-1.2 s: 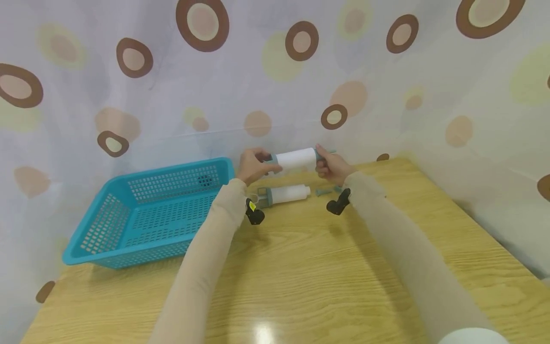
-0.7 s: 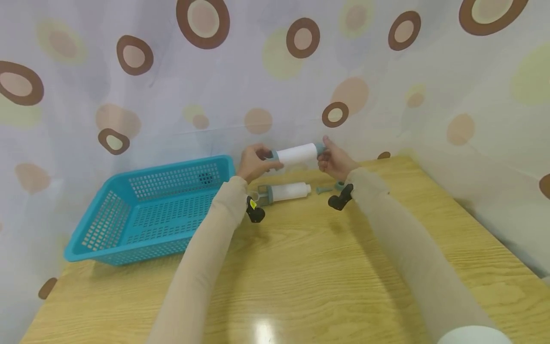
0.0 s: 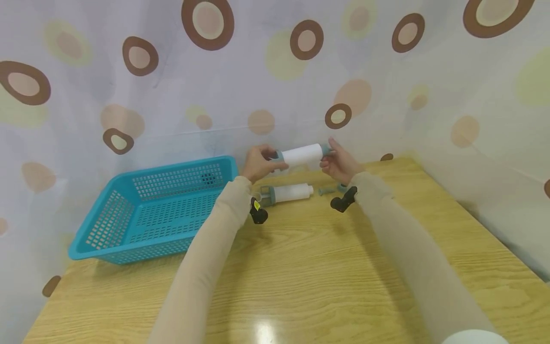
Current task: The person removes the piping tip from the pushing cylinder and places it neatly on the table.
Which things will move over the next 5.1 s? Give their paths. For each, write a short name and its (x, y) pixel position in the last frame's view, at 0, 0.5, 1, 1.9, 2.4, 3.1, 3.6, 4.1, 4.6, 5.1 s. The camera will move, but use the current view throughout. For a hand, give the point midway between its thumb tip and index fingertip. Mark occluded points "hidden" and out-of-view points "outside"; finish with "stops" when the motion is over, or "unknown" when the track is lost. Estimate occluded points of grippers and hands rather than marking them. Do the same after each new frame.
white pushing cylinder with blue-grey collar: (299, 156) (299, 156) (301, 153) (296, 164) (300, 201) (294, 208) (299, 209) stops
blue-grey screw ring: (325, 149) (324, 152) (327, 149) (323, 154) (327, 153) (349, 152) (363, 165) (377, 178) (391, 191) (357, 194)
left hand: (289, 161) (288, 159) (291, 156) (285, 168) (289, 193) (284, 209) (303, 198) (328, 198) (342, 205) (356, 204)
right hand: (330, 146) (326, 148) (328, 144) (326, 150) (331, 149) (353, 149) (405, 175) (422, 182) (394, 190) (360, 190)

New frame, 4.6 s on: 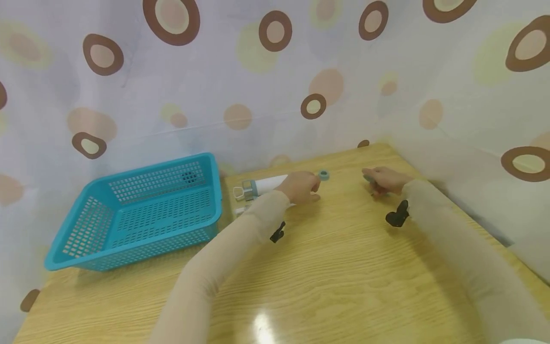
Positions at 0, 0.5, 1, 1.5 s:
blue-grey screw ring: (368, 178) (336, 183) (332, 185) (334, 180)
left hand: (321, 194) (335, 193) (333, 194) (319, 191)
right hand: (370, 177) (338, 179) (332, 181) (332, 182)

